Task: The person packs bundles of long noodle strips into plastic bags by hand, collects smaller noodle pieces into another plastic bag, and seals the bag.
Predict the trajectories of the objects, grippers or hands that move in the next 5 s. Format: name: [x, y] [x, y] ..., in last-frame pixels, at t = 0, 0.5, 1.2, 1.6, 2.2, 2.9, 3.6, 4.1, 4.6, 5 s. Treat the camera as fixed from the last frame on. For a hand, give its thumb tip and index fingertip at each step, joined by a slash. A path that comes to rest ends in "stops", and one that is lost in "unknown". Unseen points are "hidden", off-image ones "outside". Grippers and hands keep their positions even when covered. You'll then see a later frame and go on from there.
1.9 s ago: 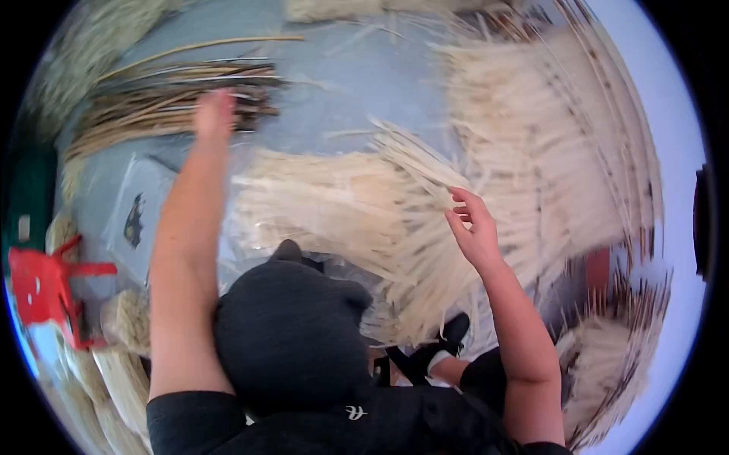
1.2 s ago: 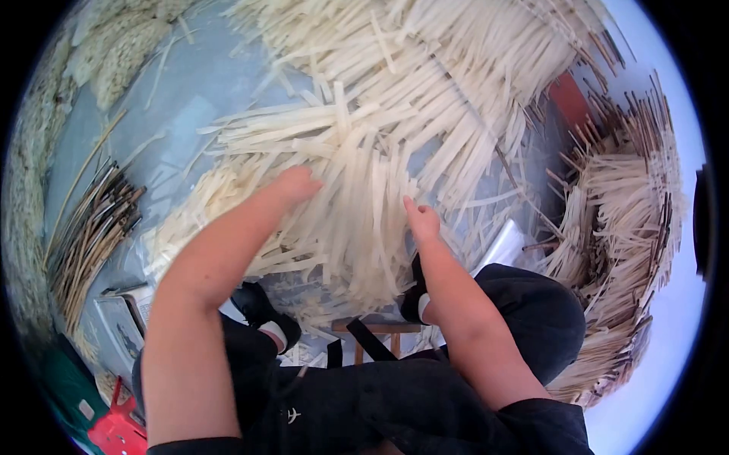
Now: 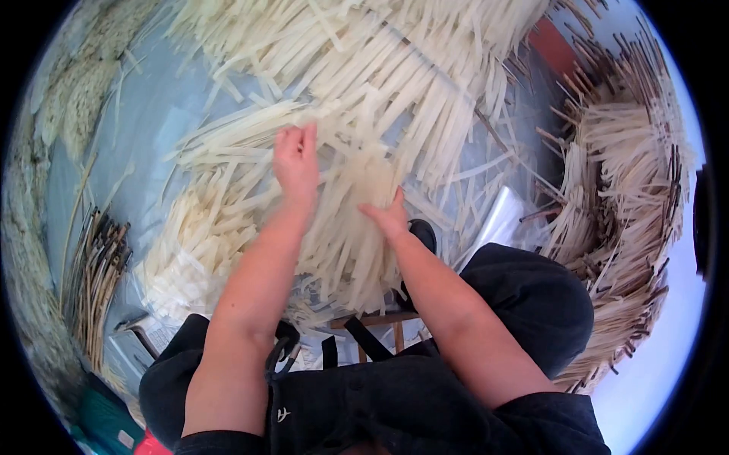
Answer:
thick bundle of flat noodle strips: [357, 216] [366, 214] [378, 215] [369, 220] [361, 239] hidden hidden hidden hidden hidden
left hand: [313, 127]/[305, 134] [334, 24]/[307, 33] [383, 121]/[359, 107] outside [349, 207]/[324, 195] [374, 385]/[316, 233] [403, 454]/[428, 363] outside/[441, 379] [228, 404]/[240, 332] unknown
right hand: [363, 206]/[397, 188] [364, 206]/[401, 188] [363, 208]/[400, 188] [365, 209]/[400, 187] [355, 219]/[362, 207] [295, 383]/[319, 231] outside/[385, 317] outside/[280, 340] [280, 431]/[268, 314] outside/[191, 416]

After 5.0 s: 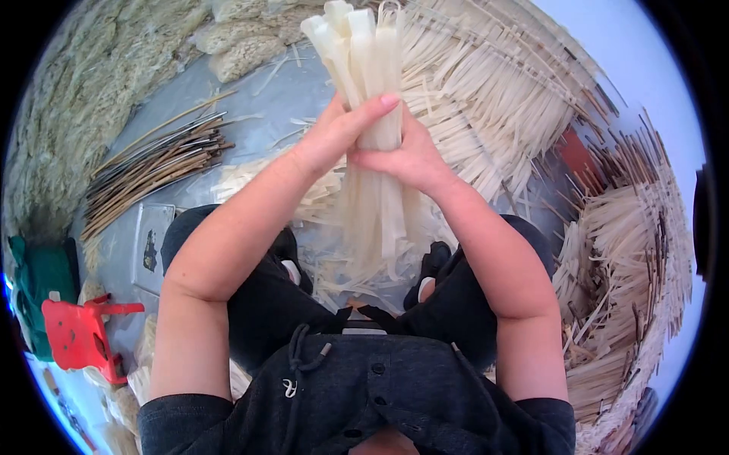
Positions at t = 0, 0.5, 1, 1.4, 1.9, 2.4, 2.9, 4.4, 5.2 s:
thick bundle of flat noodle strips: [371, 136] [356, 113] [328, 122] [301, 147] [315, 172] [323, 153] [296, 163] hidden hidden
clear plastic bag of noodles: [245, 182] [245, 182] [245, 182] [258, 190] [254, 185] [255, 182] [254, 190] [255, 192] [266, 192]
left hand: [386, 90]/[382, 86] [374, 83]/[372, 85] [290, 114]/[302, 122] [274, 175]/[275, 174] [264, 165]/[266, 160] [276, 169]/[273, 164] [271, 175]/[272, 172] [250, 172]/[235, 159] [267, 198]/[262, 178]
right hand: [354, 162]/[372, 100] [336, 115]/[356, 80] [315, 125]/[329, 98] [307, 155]/[304, 128] [324, 187]/[310, 160] [305, 166]/[286, 150] [310, 174]/[299, 137] [302, 134]/[312, 121] [333, 156]/[334, 154]

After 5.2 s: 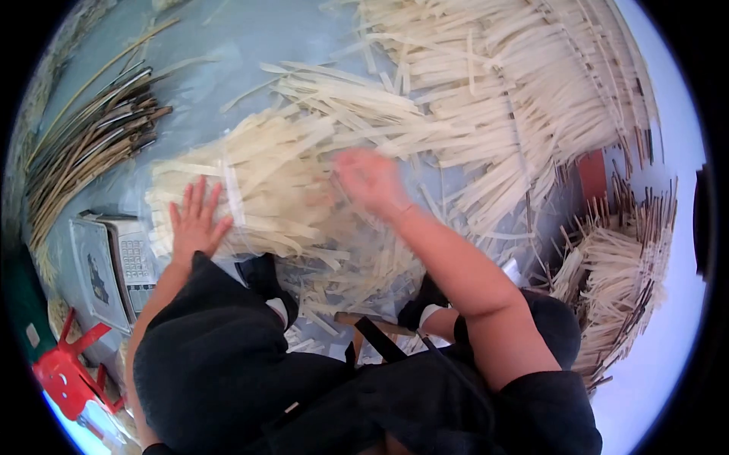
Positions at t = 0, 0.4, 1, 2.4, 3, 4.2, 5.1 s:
thinner bundle of flat noodle strips: [347, 100] [347, 100] [392, 130] [513, 341] [487, 321] [458, 334] [162, 292]
clear plastic bag of noodles: [222, 193] [237, 171] stops
left hand: [226, 221]/[214, 186] [313, 109]/[334, 74] [373, 131]/[378, 100] [550, 393]/[554, 330] [552, 343]/[543, 315] [566, 367]/[569, 296] unknown
right hand: [340, 171]/[339, 161] [409, 143]/[405, 155] [423, 126]/[422, 136] [651, 291]/[637, 221] [606, 260]/[601, 231] [669, 264]/[670, 225] [347, 376]/[320, 361]

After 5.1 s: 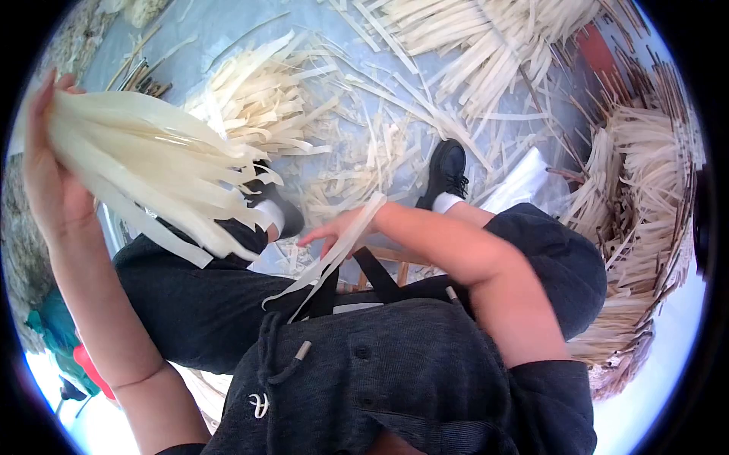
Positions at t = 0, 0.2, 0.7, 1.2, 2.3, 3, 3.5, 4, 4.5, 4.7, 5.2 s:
thinner bundle of flat noodle strips: [137, 154] [152, 145] [324, 119] [429, 189] [318, 46] [290, 51] [324, 27] [485, 88] [398, 98] [385, 119] [438, 154]
few loose noodle strips: hidden hidden hidden hidden [462, 118] [427, 111] [474, 55] [553, 156] [560, 89] [547, 5] hidden
left hand: [50, 95]/[63, 76] [94, 59]/[98, 44] [386, 57]/[362, 12] [572, 2]/outside outside/[321, 10] outside/[289, 3] outside [468, 132]/[485, 56] [471, 134]/[464, 55] [474, 82]/[452, 37] [548, 127]/[528, 89]
right hand: [331, 263]/[306, 253] [338, 262]/[285, 230] [395, 45]/[362, 76] [544, 157]/[519, 128] [490, 152]/[491, 148] [440, 124]/[442, 113] [487, 90]/[474, 85] [526, 160]/[497, 151] [610, 63]/[545, 96] unknown

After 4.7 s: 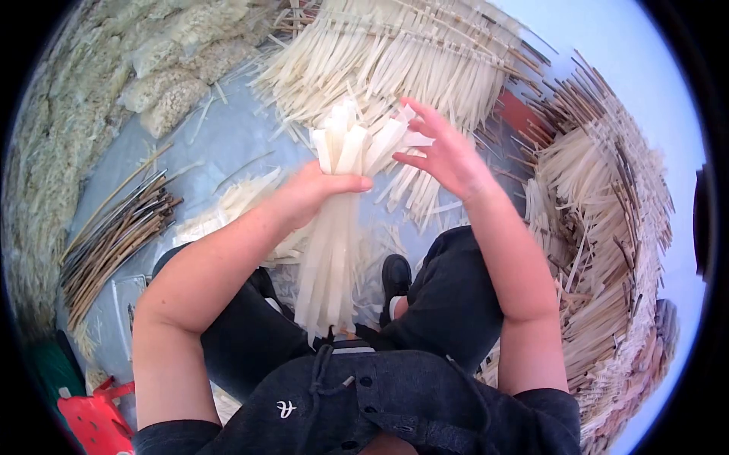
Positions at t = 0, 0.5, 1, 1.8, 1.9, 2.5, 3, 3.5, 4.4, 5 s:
thinner bundle of flat noodle strips: [336, 210] [354, 215] [344, 191] [310, 166] [310, 166] [328, 196] [307, 151] [320, 169] [257, 173] [260, 208]
clear plastic bag of noodles: [226, 207] [226, 207] [226, 207] [226, 207] [226, 207] [226, 207] [226, 207] [226, 207] [215, 233] [204, 236]
left hand: [367, 184]/[363, 165] [385, 188]/[395, 178] [378, 175]/[378, 153] [307, 115]/[310, 112] [307, 118]/[305, 115] [343, 153]/[342, 140] [317, 105]/[319, 100] [332, 124]/[332, 114] [224, 221]/[217, 221] [205, 223]/[203, 226]
right hand: [431, 107]/[405, 105] [383, 106]/[362, 114] [376, 97]/[342, 107] [301, 178]/[320, 109] [299, 181]/[317, 118] [305, 148]/[317, 102] [330, 103]/[331, 62] [337, 90]/[353, 54] [266, 184]/[253, 156] [272, 211]/[253, 200]

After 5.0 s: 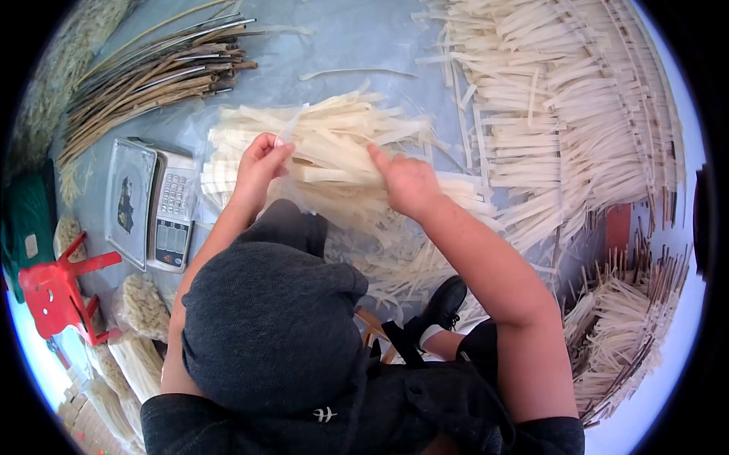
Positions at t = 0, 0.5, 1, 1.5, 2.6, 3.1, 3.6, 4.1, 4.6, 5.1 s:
thinner bundle of flat noodle strips: [382, 168] [398, 162] [346, 148] hidden hidden hidden hidden hidden hidden hidden
clear plastic bag of noodles: [273, 159] [281, 157] [272, 155] [270, 158] [284, 156] [289, 157] [283, 161] [272, 162] [241, 177] [142, 191]
left hand: [286, 146]/[281, 149] [320, 162]/[312, 159] [310, 164]/[301, 158] [337, 169]/[332, 162] [207, 132]/[196, 131] [316, 115]/[304, 110] [340, 115]/[340, 112] [284, 224]/[291, 227] [292, 216]/[304, 211] [217, 213]/[248, 185]
right hand: [397, 185]/[377, 148] [367, 164]/[346, 135] [366, 158]/[365, 105] [378, 128]/[413, 128] [418, 107]/[420, 113] [376, 92]/[384, 92] [336, 138]/[346, 125] [309, 185]/[319, 179] [276, 195]/[285, 195] [201, 288]/[191, 270]

